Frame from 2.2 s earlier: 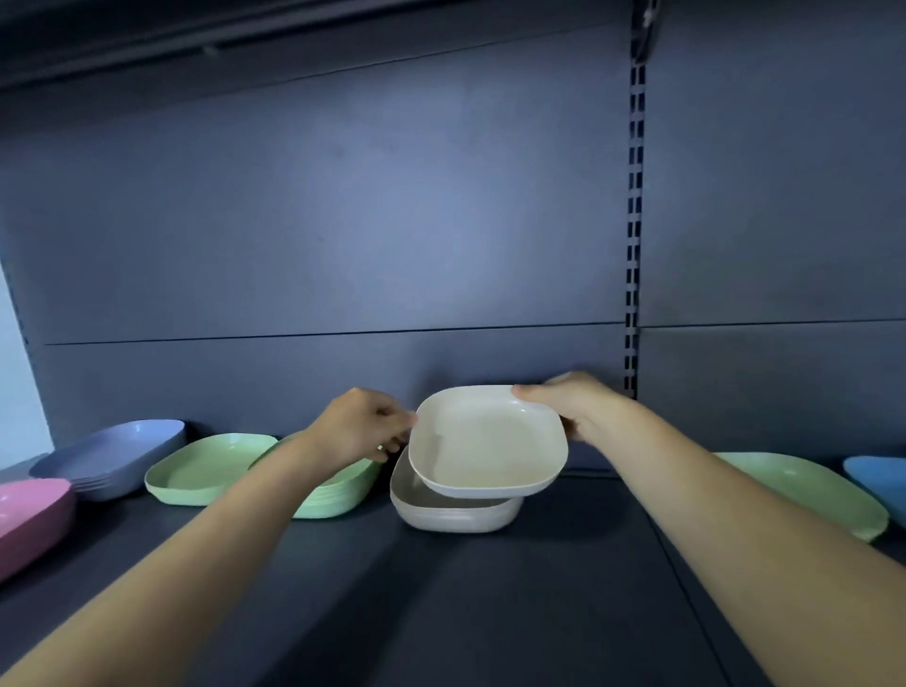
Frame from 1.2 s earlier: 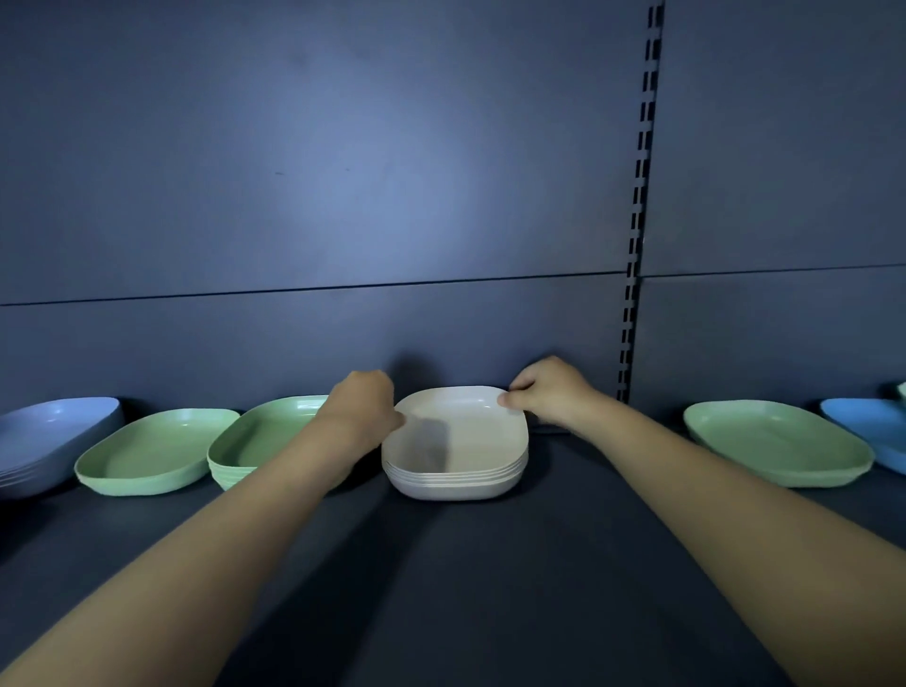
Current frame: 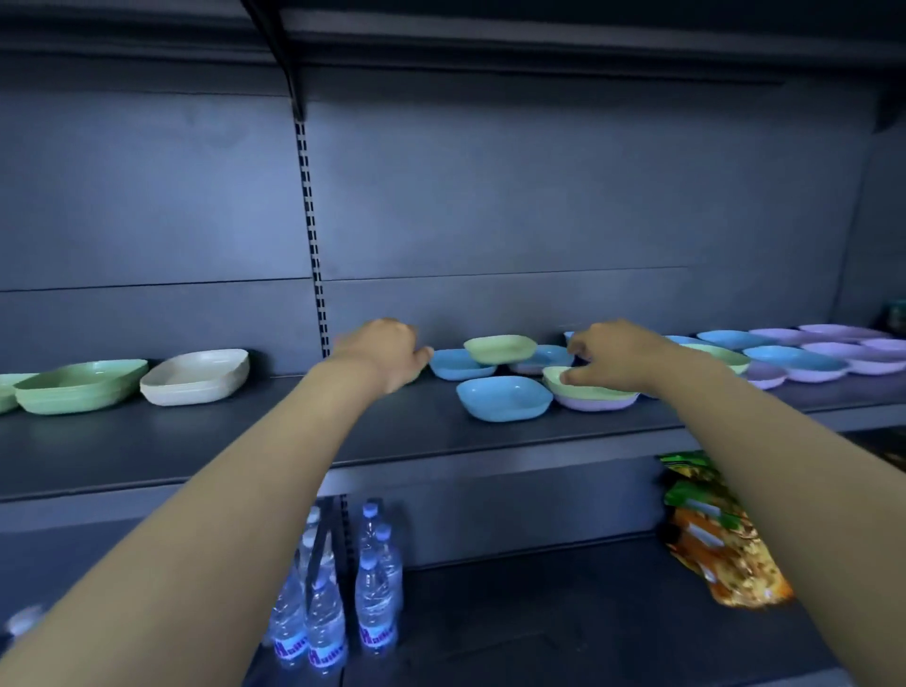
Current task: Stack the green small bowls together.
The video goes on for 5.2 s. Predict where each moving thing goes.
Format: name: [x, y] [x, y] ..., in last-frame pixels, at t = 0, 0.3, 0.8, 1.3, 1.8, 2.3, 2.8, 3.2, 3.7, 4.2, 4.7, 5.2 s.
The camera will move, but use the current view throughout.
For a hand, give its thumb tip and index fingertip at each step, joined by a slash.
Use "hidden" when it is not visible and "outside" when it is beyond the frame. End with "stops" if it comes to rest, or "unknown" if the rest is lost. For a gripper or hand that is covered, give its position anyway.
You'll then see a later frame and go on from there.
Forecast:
green small bowl: [583, 388] [583, 388] [592, 384] [584, 366] [594, 358] [563, 356] [435, 351] [337, 371] [296, 390] [297, 392] [330, 361] [388, 355]
green small bowl: [719, 357] [711, 355] [701, 353] [725, 351] [730, 352] [727, 326] [590, 325] [444, 344] [380, 331] [367, 344] stops
left hand: [429, 342]/[405, 349] [519, 341]/[497, 349] [555, 366]/[543, 372] [534, 356]/[544, 358] [543, 348]/[556, 353] [518, 346]/[522, 356] [390, 338]/[388, 351] [291, 358]/[292, 369] [256, 376]/[251, 387] [253, 373]/[250, 383] [289, 354]/[286, 363] [346, 345]/[346, 352]
right hand: [558, 373]/[575, 364] [641, 375]/[655, 373] [672, 344]/[676, 350] [723, 336]/[742, 348] [726, 363]/[734, 357] [705, 343]/[708, 340] [588, 344]/[594, 338] [482, 363]/[485, 357] [432, 356]/[437, 349] [428, 360]/[424, 359] [417, 358]/[424, 365] [459, 350]/[464, 352]

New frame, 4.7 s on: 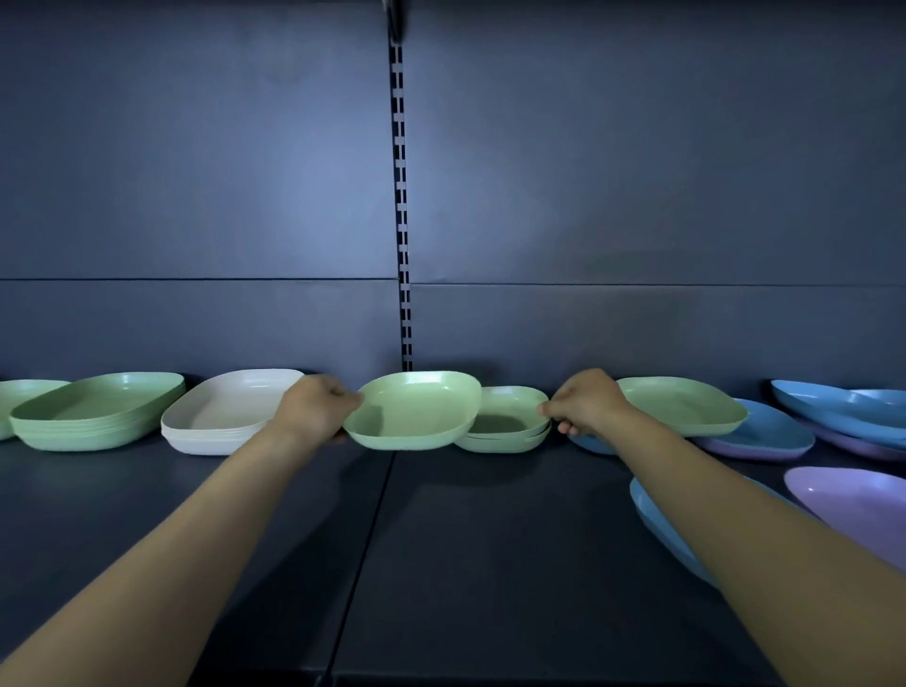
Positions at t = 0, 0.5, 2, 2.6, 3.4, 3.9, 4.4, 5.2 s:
green small bowl: [413, 409] [495, 401] [498, 418] stops
green small bowl: [682, 405] [682, 405] [682, 405] [694, 405] [685, 406] [692, 407] [682, 406] [735, 422]
green small bowl: outside outside outside outside outside [892, 397] [788, 394] [834, 415]
left hand: [356, 395]/[350, 412] [435, 380]/[436, 395] [824, 432]/[772, 440] [753, 424]/[724, 443] [697, 395]/[669, 409] [621, 371]/[621, 396] [643, 408]/[640, 412] [662, 396]/[653, 402]
right hand: [540, 410]/[552, 423] [619, 413]/[625, 415] outside outside outside outside [839, 386]/[838, 387] outside

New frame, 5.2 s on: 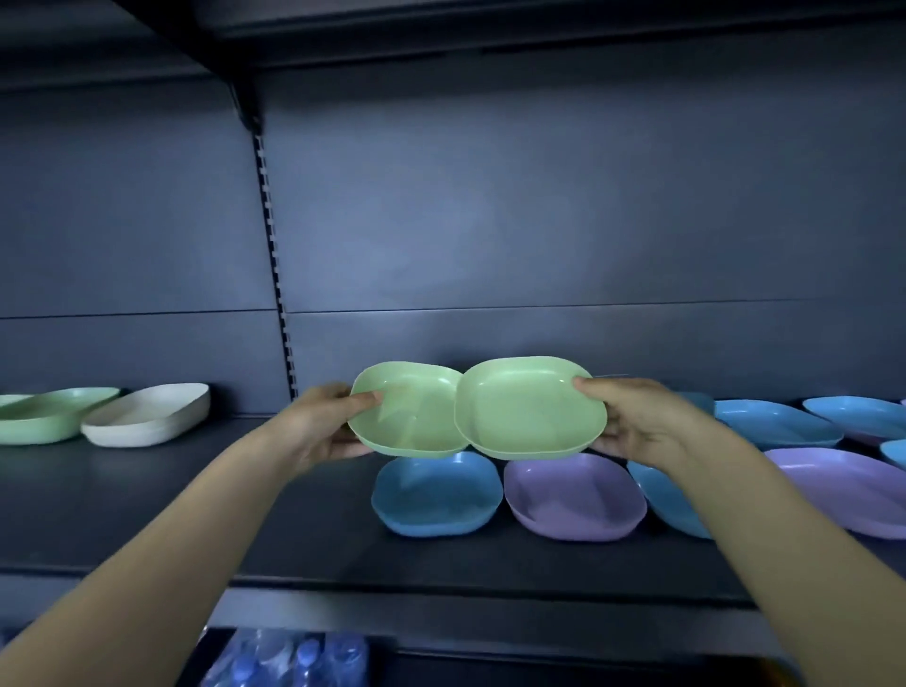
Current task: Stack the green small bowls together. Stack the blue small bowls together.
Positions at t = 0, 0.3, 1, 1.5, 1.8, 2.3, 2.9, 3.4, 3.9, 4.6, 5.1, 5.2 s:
green small bowl: [331, 441] [331, 441] [331, 441] [331, 441] [331, 441] [331, 441] [331, 441] [315, 449] [230, 443] [219, 440] hidden hidden
green small bowl: [408, 408] [317, 430] [305, 377] [334, 407] [344, 416] [338, 428] hidden hidden hidden hidden hidden hidden
green small bowl: [531, 407] [464, 415] [400, 371] [403, 384] [402, 385] [355, 392] [349, 416] [331, 418] [247, 416] stops
left hand: [381, 392]/[381, 397] [279, 412]/[282, 421] [287, 368]/[288, 374] [315, 401]/[301, 411] [321, 410]/[319, 409] [293, 392]/[292, 403] [310, 408]/[313, 407] [291, 417]/[287, 420] [209, 417]/[198, 425] [195, 398]/[166, 410] [209, 376]/[190, 388] [219, 390]/[203, 395]
right hand: [566, 386]/[568, 391] [498, 391]/[497, 393] [424, 359]/[429, 362] [430, 373]/[429, 376] [426, 373]/[425, 377] [382, 379]/[384, 384] [376, 412]/[387, 411] [365, 417]/[384, 414] [284, 421]/[283, 412] [282, 407]/[307, 397] [362, 418]/[399, 384] [393, 437]/[432, 396]

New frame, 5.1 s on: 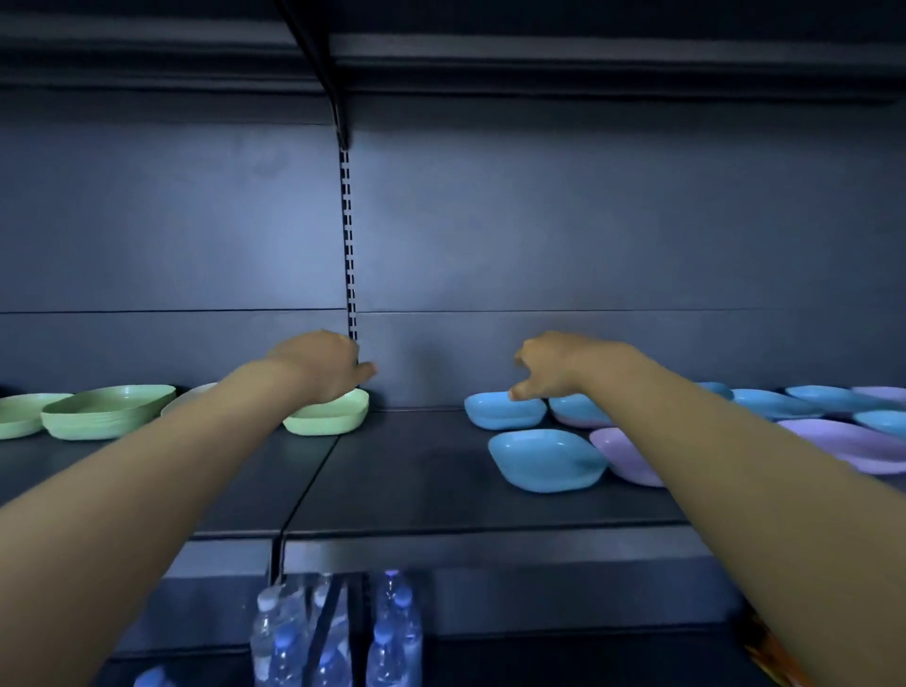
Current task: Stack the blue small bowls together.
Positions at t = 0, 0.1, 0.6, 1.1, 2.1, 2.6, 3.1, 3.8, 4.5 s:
blue small bowl: [504, 409] [504, 409] [504, 409] [504, 409] [504, 409] [510, 410] [505, 378] [557, 400] [555, 449]
blue small bowl: [578, 408] [578, 408] [578, 408] [578, 408] [592, 415] [589, 413] [597, 361] [665, 396] [665, 426]
left hand: [371, 357]/[342, 370] [403, 366]/[371, 374] [555, 402]/[511, 405] [557, 377]/[529, 381] [471, 394]/[465, 404] [468, 416]/[469, 416] [456, 377]/[459, 382] [491, 398]/[498, 406] [488, 441]/[495, 451]
right hand: [507, 393]/[519, 368] [552, 404]/[563, 374] [722, 439]/[758, 441] [666, 389]/[673, 382] [602, 405]/[600, 396] [603, 388]/[599, 389] [609, 342]/[609, 348] [678, 374]/[676, 376] [683, 400]/[681, 404]

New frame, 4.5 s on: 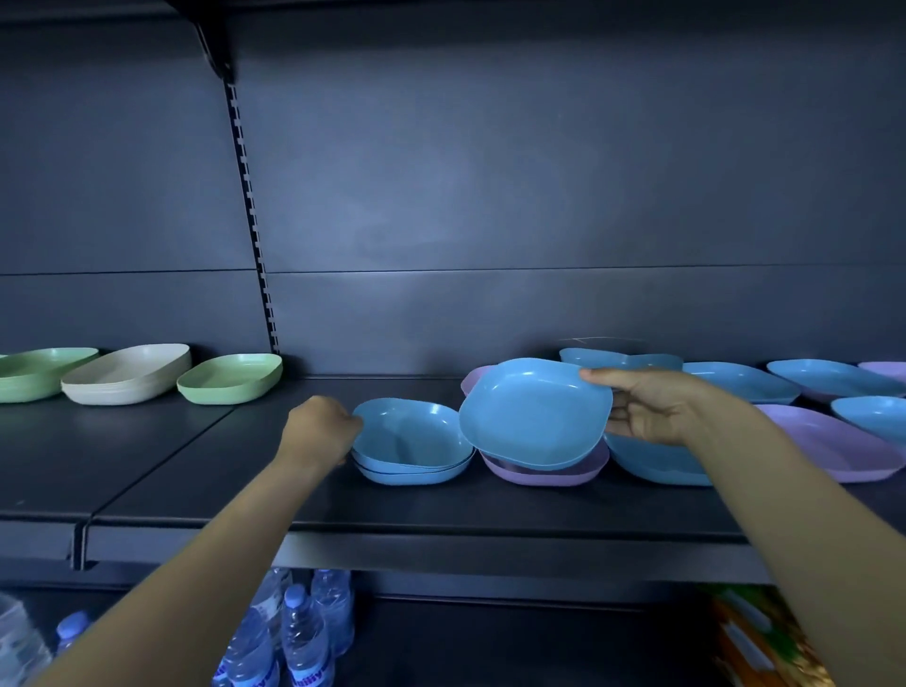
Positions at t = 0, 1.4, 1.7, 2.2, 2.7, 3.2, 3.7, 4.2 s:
blue small bowl: [411, 433] [517, 379] [535, 389] [540, 389] [513, 383] [378, 360] [351, 371] [349, 380]
blue small bowl: [535, 412] [673, 430] [657, 442] [658, 441] [672, 401] [515, 367] [429, 369] [412, 365]
blue small bowl: [412, 473] [516, 417] [534, 426] [541, 428] [516, 423] [379, 391] [350, 396] [348, 404]
blue small bowl: [658, 460] [658, 460] [658, 460] [661, 484] [672, 443] [515, 406] [429, 404] [414, 396]
left hand: [347, 420]/[347, 432] [462, 375]/[474, 387] [482, 383]/[499, 388] [489, 380]/[497, 387] [459, 379]/[473, 388] [332, 352]/[341, 365] [324, 364]/[323, 373] [325, 352]/[315, 371]
right hand: [571, 381]/[571, 385] [685, 394]/[700, 398] [687, 411]/[685, 415] [682, 414]/[685, 418] [690, 361]/[697, 378] [544, 338]/[542, 343] [456, 348]/[460, 354] [441, 347]/[441, 350]

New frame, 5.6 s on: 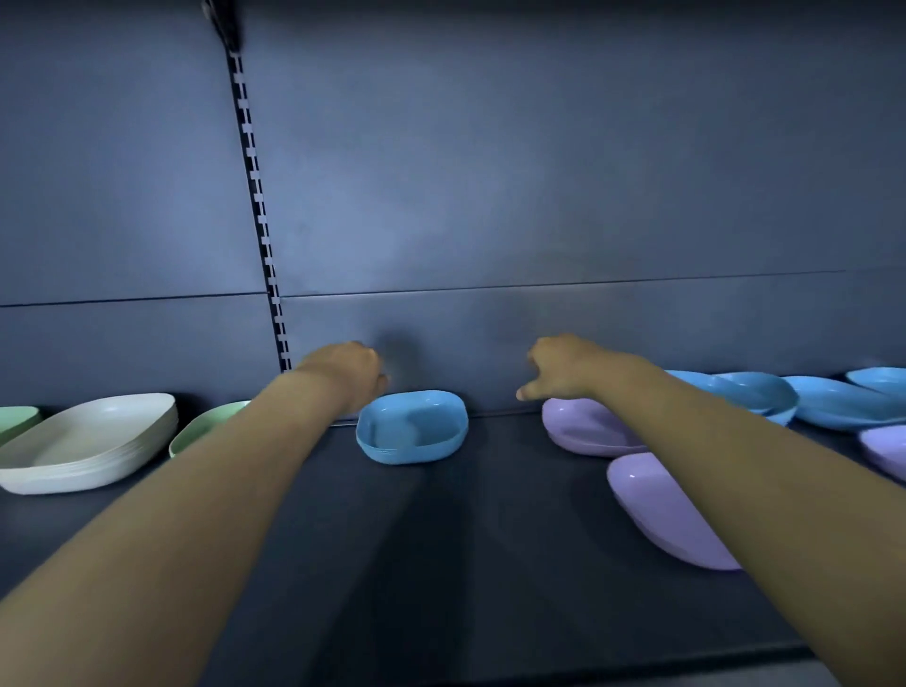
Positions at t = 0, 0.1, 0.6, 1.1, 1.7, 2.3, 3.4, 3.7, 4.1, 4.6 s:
blue small bowl: [708, 387] [708, 387] [708, 387] [708, 387] [708, 387] [714, 392] outside outside outside [864, 385]
blue small bowl: [764, 395] [764, 395] [764, 395] [764, 395] [764, 395] [758, 403] outside outside outside outside
left hand: [386, 370]/[367, 371] [409, 354]/[386, 350] [694, 335]/[612, 342] [808, 351]/[733, 361] [679, 354]/[643, 368] [654, 392]/[658, 397] [843, 328]/[853, 342] [882, 350]/[904, 365] [858, 359]/[850, 368] [785, 374]/[803, 384]
right hand: [514, 394]/[539, 386] [559, 391]/[576, 375] outside outside [797, 369]/[815, 377] [761, 381]/[772, 382] outside outside outside outside

